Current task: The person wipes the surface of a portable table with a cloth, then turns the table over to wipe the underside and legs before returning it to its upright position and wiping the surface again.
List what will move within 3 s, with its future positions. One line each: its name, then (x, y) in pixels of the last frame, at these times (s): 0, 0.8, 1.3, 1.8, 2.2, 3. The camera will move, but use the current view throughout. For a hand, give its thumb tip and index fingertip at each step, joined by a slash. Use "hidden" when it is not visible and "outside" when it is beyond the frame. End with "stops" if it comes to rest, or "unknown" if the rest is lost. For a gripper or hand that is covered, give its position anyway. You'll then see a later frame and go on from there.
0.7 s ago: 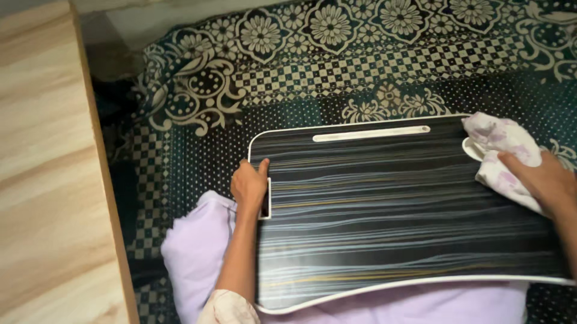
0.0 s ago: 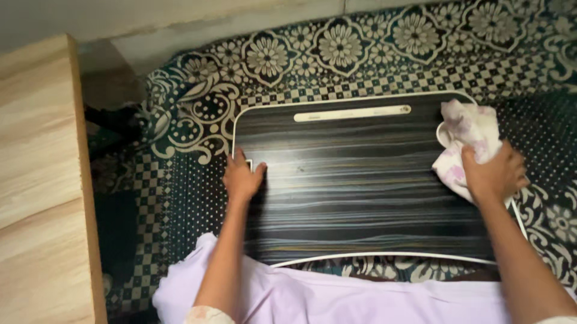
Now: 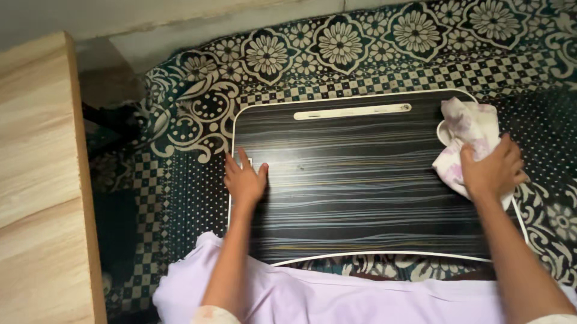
black striped portable lap table: (362, 175) (357, 162) (358, 166) (388, 150) (394, 146) (396, 148)
white cloth with purple floral print: (469, 145) (421, 171) (472, 177) (454, 170) (332, 184) (316, 164)
left hand: (265, 167)/(240, 152) (281, 168)/(254, 152) (251, 172)/(224, 173) (261, 151)/(267, 155) (258, 177)/(260, 189) (257, 178)/(261, 192)
right hand: (466, 149)/(507, 138) (421, 184)/(423, 164) (462, 192)/(478, 176) (429, 164)/(455, 160) (317, 194)/(320, 171) (313, 177)/(315, 156)

